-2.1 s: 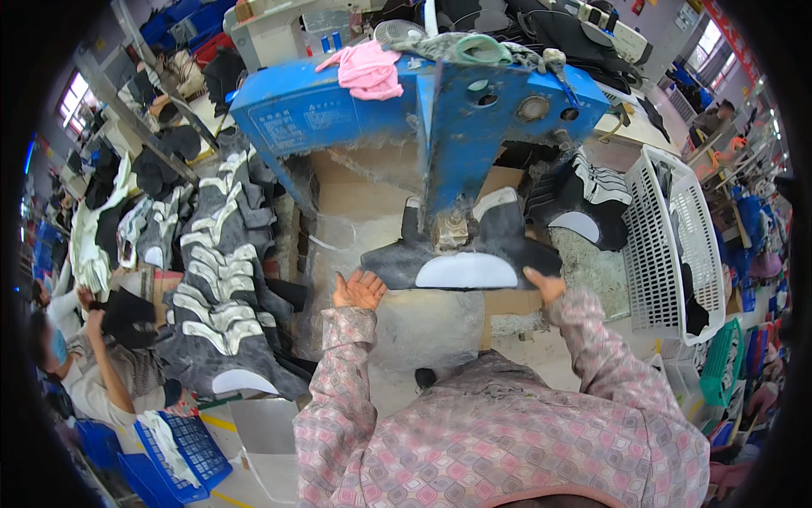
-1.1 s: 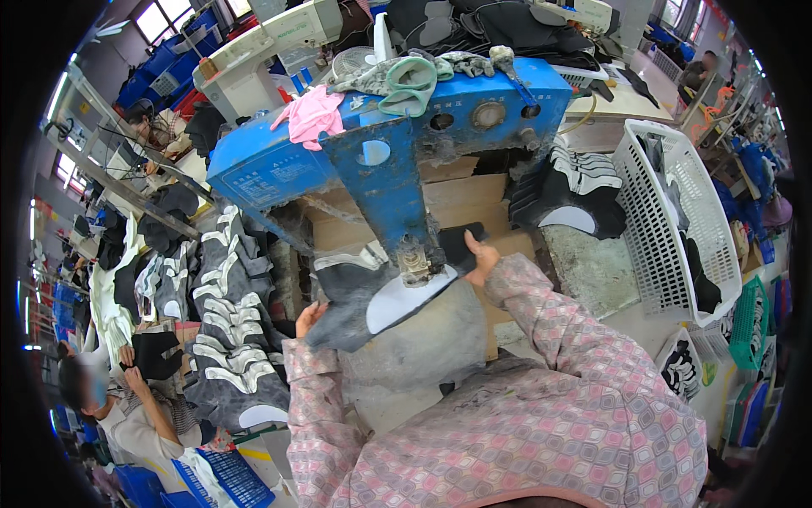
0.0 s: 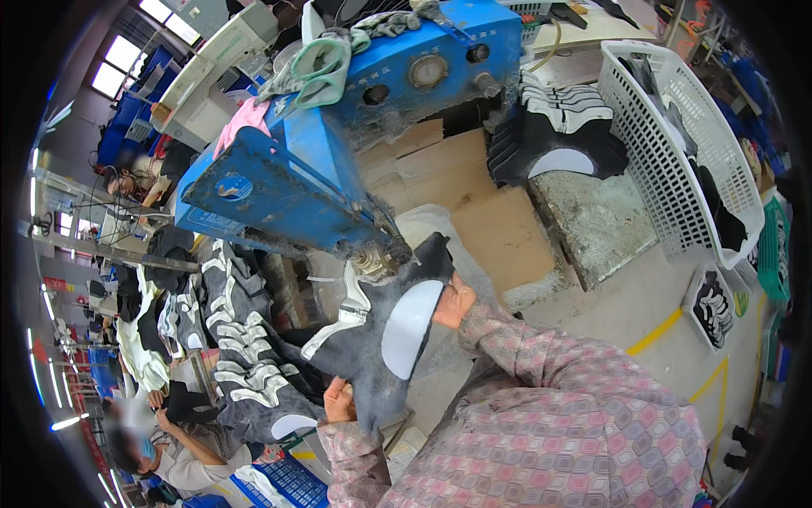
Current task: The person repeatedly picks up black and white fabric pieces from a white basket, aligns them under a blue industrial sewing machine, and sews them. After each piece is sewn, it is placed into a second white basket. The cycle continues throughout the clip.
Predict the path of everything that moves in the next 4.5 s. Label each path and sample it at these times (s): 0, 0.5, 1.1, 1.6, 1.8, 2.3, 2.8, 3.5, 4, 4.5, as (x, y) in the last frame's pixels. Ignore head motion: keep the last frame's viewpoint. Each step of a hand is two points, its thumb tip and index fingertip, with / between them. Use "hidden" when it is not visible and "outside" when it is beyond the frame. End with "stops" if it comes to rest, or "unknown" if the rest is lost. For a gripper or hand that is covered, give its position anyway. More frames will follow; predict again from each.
black and white fabric shoe uppers: (378, 325) (374, 348) (397, 316) (369, 348) (370, 374) (370, 373) (370, 337) (381, 326) (594, 245) (700, 109)
left hand: (350, 393)/(353, 373) (336, 410)/(341, 390) (374, 392)/(375, 375) (368, 420)/(362, 405) (369, 445)/(362, 428) (365, 445)/(359, 426) (359, 406)/(357, 385) (379, 396)/(374, 372) (517, 311)/(529, 286) (677, 106)/(678, 103)
right hand: (452, 274)/(418, 283) (450, 286)/(408, 302) (438, 321)/(415, 318) (406, 347)/(388, 346) (406, 374)/(386, 375) (410, 377)/(388, 376) (404, 331)/(386, 330) (417, 321)/(403, 314) (660, 282)/(628, 263) (735, 139)/(715, 139)

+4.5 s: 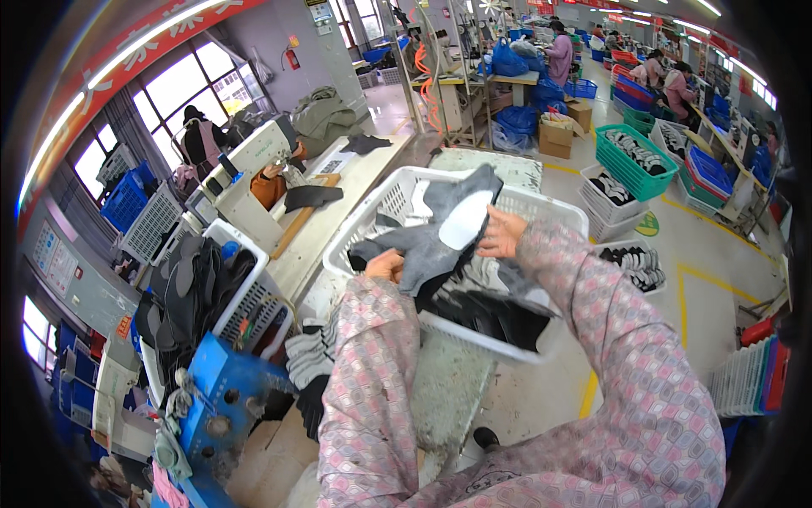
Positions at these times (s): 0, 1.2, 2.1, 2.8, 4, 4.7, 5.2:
black and white fabric shoe uppers: (431, 232) (438, 259) hidden hidden hidden hidden hidden
black and white fabric shoe uppers: hidden (355, 375) outside outside outside outside outside
left hand: (405, 263)/(406, 257) (345, 438)/(319, 440) outside outside outside outside outside
right hand: (488, 208)/(475, 225) (377, 351)/(378, 330) (381, 493)/(385, 492) outside (404, 482)/(403, 473) (380, 495)/(374, 484) outside

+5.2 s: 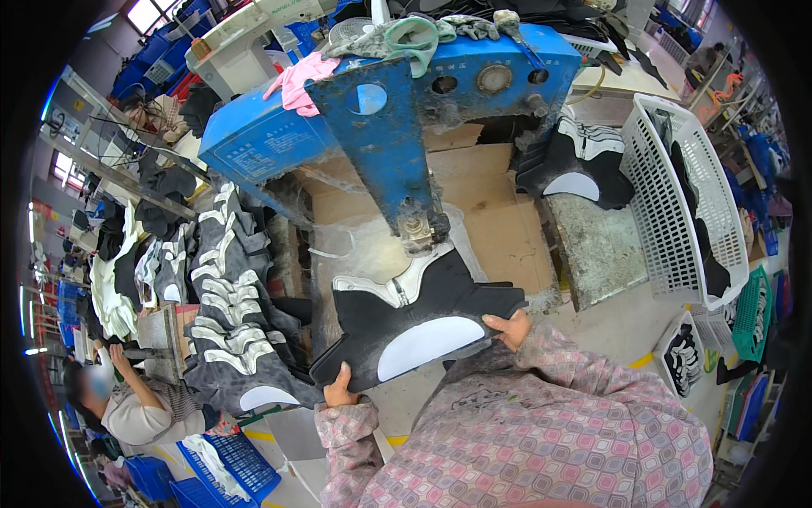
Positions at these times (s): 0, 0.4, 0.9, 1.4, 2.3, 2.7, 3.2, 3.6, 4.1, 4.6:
black and white fabric shoe uppers: (416, 316) (391, 324) (386, 312) (398, 293) (439, 271) (456, 282) (488, 268) (428, 257) (401, 291) (444, 255)
left hand: (343, 363)/(345, 355) (316, 373)/(317, 363) (315, 348)/(312, 338) (321, 343)/(324, 338) (372, 340)/(379, 333) (387, 327)/(391, 308) (426, 338)/(426, 332) (373, 315)/(380, 314) (343, 350)/(337, 352) (367, 304)/(363, 295)
right hand: (488, 318)/(484, 303) (465, 306)/(464, 301) (454, 308)/(467, 301) (470, 317)/(478, 290) (508, 292)/(516, 273) (526, 277)/(526, 276) (554, 283)/(562, 297) (496, 256)/(503, 270) (467, 288)/(472, 288) (514, 246)/(512, 260)

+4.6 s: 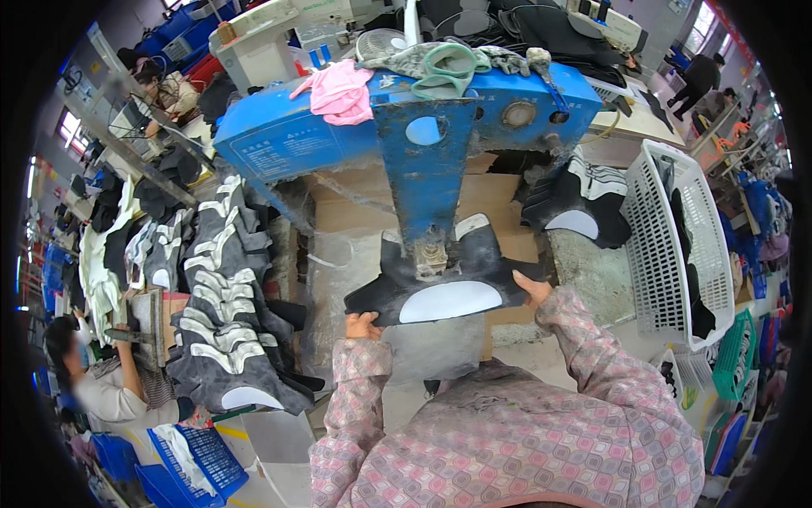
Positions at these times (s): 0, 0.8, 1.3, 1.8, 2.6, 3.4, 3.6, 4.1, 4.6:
black and white fabric shoe uppers: (444, 278) (520, 318) (495, 297) (522, 318) (389, 263) (386, 272) (397, 283) (367, 361) (369, 361)
left hand: (363, 317)/(359, 308) (453, 326)/(474, 313) (447, 317)/(462, 299) (476, 324)/(500, 312) (278, 295)/(307, 284) (320, 291)/(333, 289) (337, 333)/(339, 330) (344, 423)/(344, 419) (342, 423)/(340, 421)
right hand: (513, 276)/(509, 289) (571, 376)/(567, 365) (544, 362)/(546, 336) (575, 371)/(566, 359) (463, 255)/(470, 251) (471, 234)/(470, 235) (483, 231)/(476, 235) (419, 325)/(402, 327) (423, 326)/(402, 328)

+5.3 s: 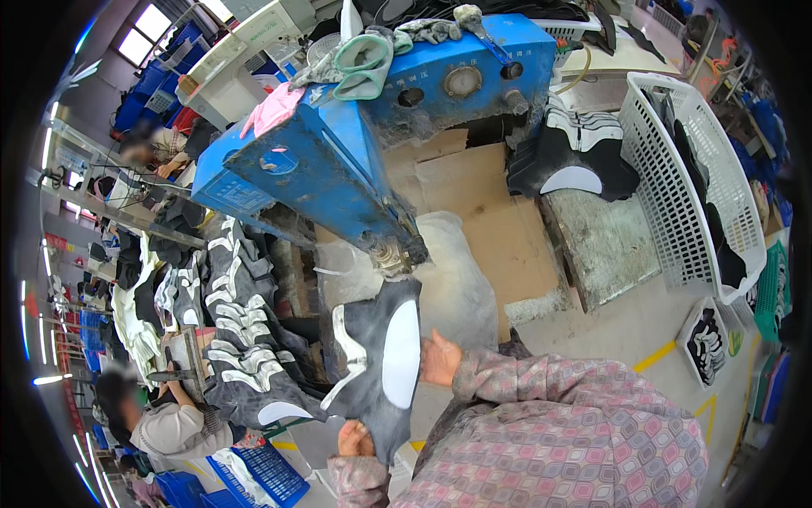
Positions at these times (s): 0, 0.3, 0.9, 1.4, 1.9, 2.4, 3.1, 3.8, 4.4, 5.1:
black and white fabric shoe uppers: (376, 358) (389, 325) (410, 334) (686, 229) (698, 169) (713, 171) (713, 171) hidden hidden hidden
black and white fabric shoe uppers: (574, 160) (574, 160) (574, 160) (574, 160) (574, 160) (574, 160) (609, 181) (447, 332) (408, 344) (452, 308)
left hand: (363, 419)/(361, 419) (379, 388)/(378, 386) (386, 410)/(385, 408) (630, 260)/(622, 262) (689, 163)/(687, 162) (575, 205)/(568, 198) (536, 234)/(509, 217) (406, 365)/(378, 367) (384, 373)/(390, 365) (405, 372)/(413, 354)
right hand: (433, 325)/(403, 338) (453, 295)/(420, 304) (482, 322)/(455, 328) (733, 271)/(707, 250) (726, 191)/(713, 200) (668, 270)/(658, 262) (652, 211)/(661, 204) (519, 314)/(527, 314) (498, 326)/(501, 306) (522, 310)/(524, 299)

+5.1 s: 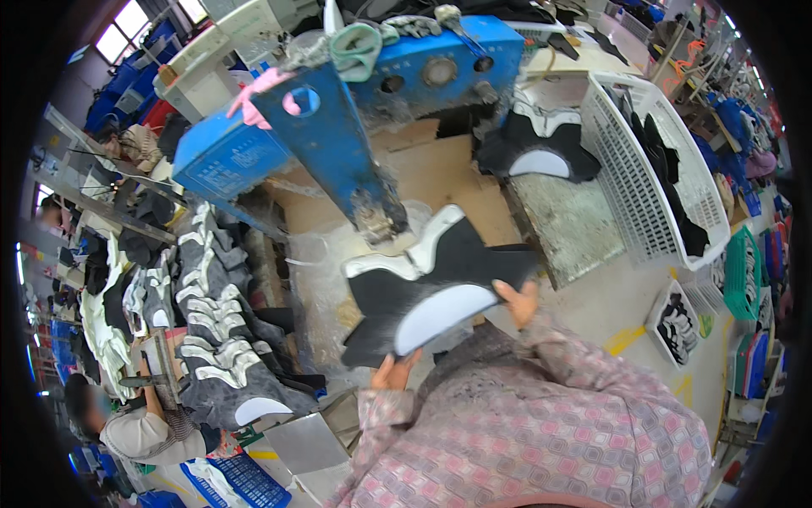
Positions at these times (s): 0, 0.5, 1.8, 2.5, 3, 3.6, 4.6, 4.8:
black and white fabric shoe uppers: (429, 286) (457, 273) (403, 292) (375, 329) (353, 294) (369, 285) (397, 289) (405, 276)
left hand: (386, 352)/(392, 334) (408, 339)/(403, 325) (355, 366)/(335, 352) (322, 397)/(305, 387) (305, 371)/(317, 390) (322, 369)/(330, 380) (332, 343)/(343, 336) (343, 335)/(350, 319)
right hand: (497, 284)/(497, 275) (527, 276)/(527, 265) (472, 283)/(466, 275) (444, 313)/(438, 301) (430, 306)/(437, 311) (443, 286)/(440, 301) (463, 277)/(466, 288) (470, 268)/(471, 265)

